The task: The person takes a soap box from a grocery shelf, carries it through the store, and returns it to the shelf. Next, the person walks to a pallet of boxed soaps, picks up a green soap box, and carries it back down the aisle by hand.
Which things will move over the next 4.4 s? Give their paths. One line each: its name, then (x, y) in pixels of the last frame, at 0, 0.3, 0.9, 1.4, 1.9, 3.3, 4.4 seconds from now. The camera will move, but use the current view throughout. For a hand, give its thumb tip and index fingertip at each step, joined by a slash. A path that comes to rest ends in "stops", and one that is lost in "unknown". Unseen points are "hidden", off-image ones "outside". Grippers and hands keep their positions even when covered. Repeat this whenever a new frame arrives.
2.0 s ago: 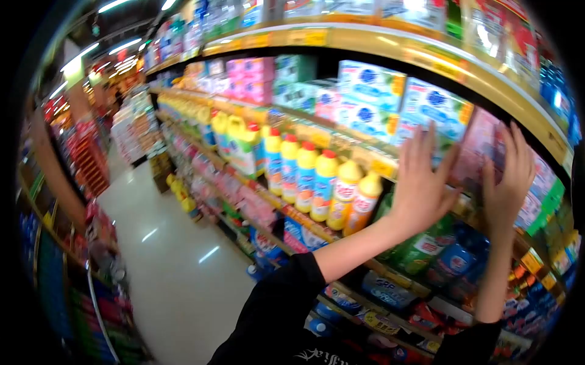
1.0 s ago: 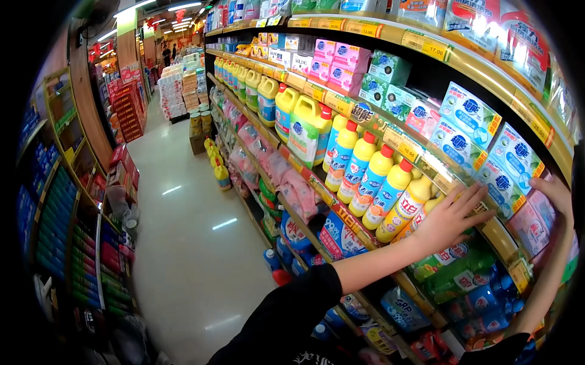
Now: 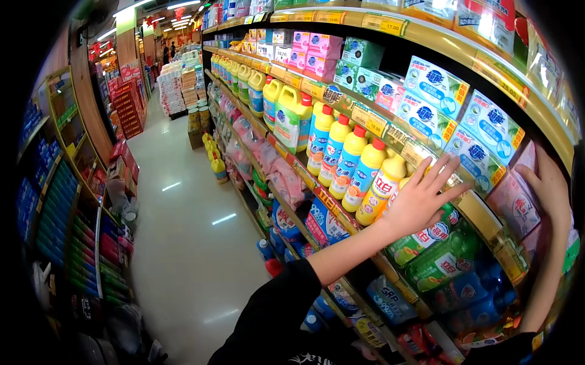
left hand: (441, 213)/(468, 182) (402, 246)/(423, 211) (172, 252)/(171, 234) (131, 247)/(128, 237) (138, 186)/(135, 179) (133, 134)/(134, 131) (161, 104)/(162, 102)
right hand: (526, 169)/(535, 136) (530, 178)/(539, 148) (282, 213)/(284, 200) (171, 180)/(171, 177) (181, 139)/(180, 136) (162, 115)/(164, 114) (182, 97)/(183, 97)

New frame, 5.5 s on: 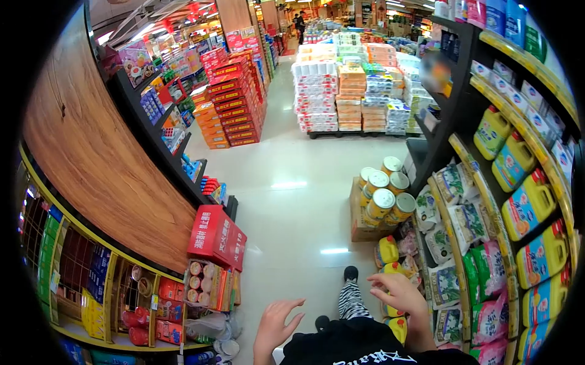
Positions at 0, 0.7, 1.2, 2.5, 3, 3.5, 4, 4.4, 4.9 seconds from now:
left hand: (303, 315)/(303, 301) (351, 187)/(351, 174) (345, 142)/(347, 134) (333, 78)/(334, 75) (337, 72)/(339, 71) (325, 70)/(325, 70) (333, 65)/(331, 66) (349, 56)/(348, 53) (351, 67)/(352, 62)
right hand: (371, 293)/(371, 282) (392, 180)/(390, 175) (382, 145)/(383, 145) (357, 84)/(359, 84) (358, 79)/(360, 80) (342, 73)/(344, 74) (350, 68)/(352, 69) (355, 60)/(358, 57) (355, 67)/(357, 61)

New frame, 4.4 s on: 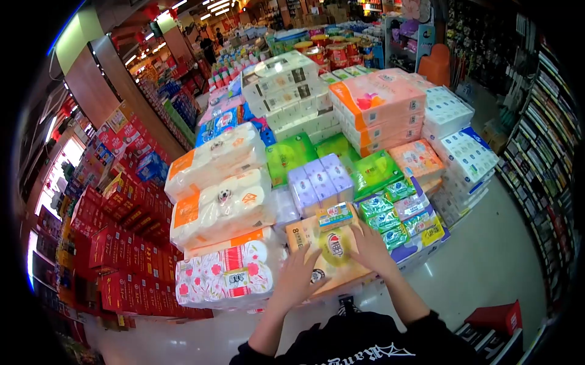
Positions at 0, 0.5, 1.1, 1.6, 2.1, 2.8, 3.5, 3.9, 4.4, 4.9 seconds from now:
yellow soap pack with green and blue stripes: (335, 215) (333, 215) (330, 253) (330, 280) (324, 303) outside outside hidden hidden hidden
left hand: (326, 277)/(317, 248) (327, 230)/(327, 206) (317, 263)/(326, 243) (315, 281)/(331, 268) (308, 303)/(330, 292) outside unknown
right hand: (347, 253)/(352, 225) (338, 227)/(341, 201) (332, 268)/(338, 245) (322, 290)/(340, 274) (314, 315)/(339, 303) outside unknown

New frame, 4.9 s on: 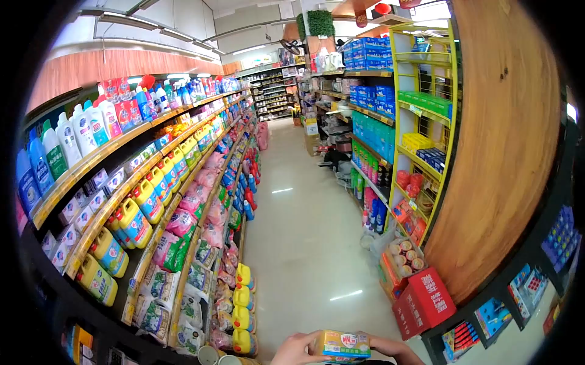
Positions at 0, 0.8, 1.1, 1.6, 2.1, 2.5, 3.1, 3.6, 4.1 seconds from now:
yellow soap pack with green and blue stripes: (342, 346) (266, 256) (260, 251) (273, 206) (290, 174) (284, 167) (259, 158) (257, 137) (261, 113)
left hand: (325, 357)/(320, 332) (253, 260)/(253, 243) (250, 262)/(247, 246) (263, 211)/(260, 202) (284, 174)/(279, 172) (278, 170)/(274, 168) (253, 162)/(251, 158) (254, 143)/(248, 137) (258, 112)/(253, 114)
right hand: (356, 341)/(345, 341) (276, 256)/(270, 258) (262, 241)/(260, 245) (281, 201)/(278, 206) (300, 173)/(298, 176) (292, 163)/(290, 166) (265, 156)/(267, 155) (264, 135)/(264, 134) (268, 114)/(267, 112)

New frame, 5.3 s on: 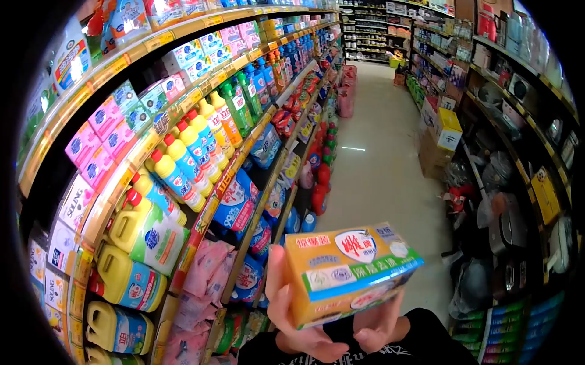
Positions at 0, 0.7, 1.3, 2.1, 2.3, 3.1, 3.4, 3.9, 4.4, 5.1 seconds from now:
yellow soap pack with green and blue stripes: (349, 272) (415, 127) (388, 82) (351, 63) (352, 54) (333, 49) (321, 48) (311, 48) (313, 40) (288, 20)
left hand: (355, 364)/(265, 286) (424, 136)/(379, 108) (390, 86)/(365, 66) (354, 64)/(335, 59) (353, 52)/(336, 51) (331, 46)/(320, 48) (318, 47)/(310, 49) (315, 48)/(309, 49) (317, 42)/(312, 43) (291, 38)/(287, 33)
right hand: (347, 335)/(391, 261) (423, 156)/(432, 132) (398, 101)/(405, 92) (364, 71)/(364, 65) (364, 61)/(362, 55) (344, 53)/(342, 50) (331, 49)/(327, 49) (321, 49)/(308, 48) (322, 41)/(310, 34) (291, 21)/(286, 15)

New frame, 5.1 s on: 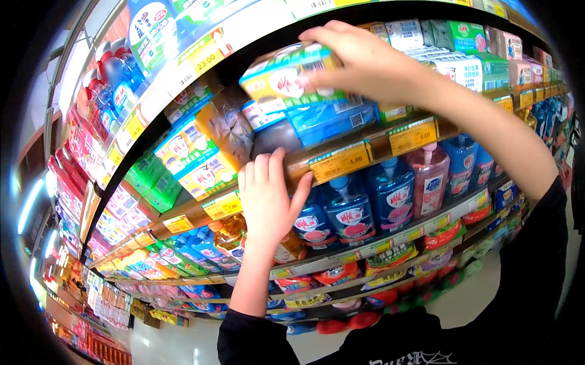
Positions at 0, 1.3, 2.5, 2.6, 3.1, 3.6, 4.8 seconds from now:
yellow soap pack with green and blue stripes: (291, 77) (256, 70) (237, 69) (234, 69) hidden hidden hidden
left hand: (304, 175)/(283, 151) (314, 178)/(284, 150) (316, 174)/(285, 152) (315, 178)/(286, 152) (321, 174)/(286, 154) (315, 173)/(282, 154) outside
right hand: (309, 81)/(303, 37) (242, 65)/(245, 60) (231, 73)/(229, 67) (231, 72)/(229, 66) (224, 77)/(224, 71) (302, 65)/(311, 56) (265, 360)/(254, 355)

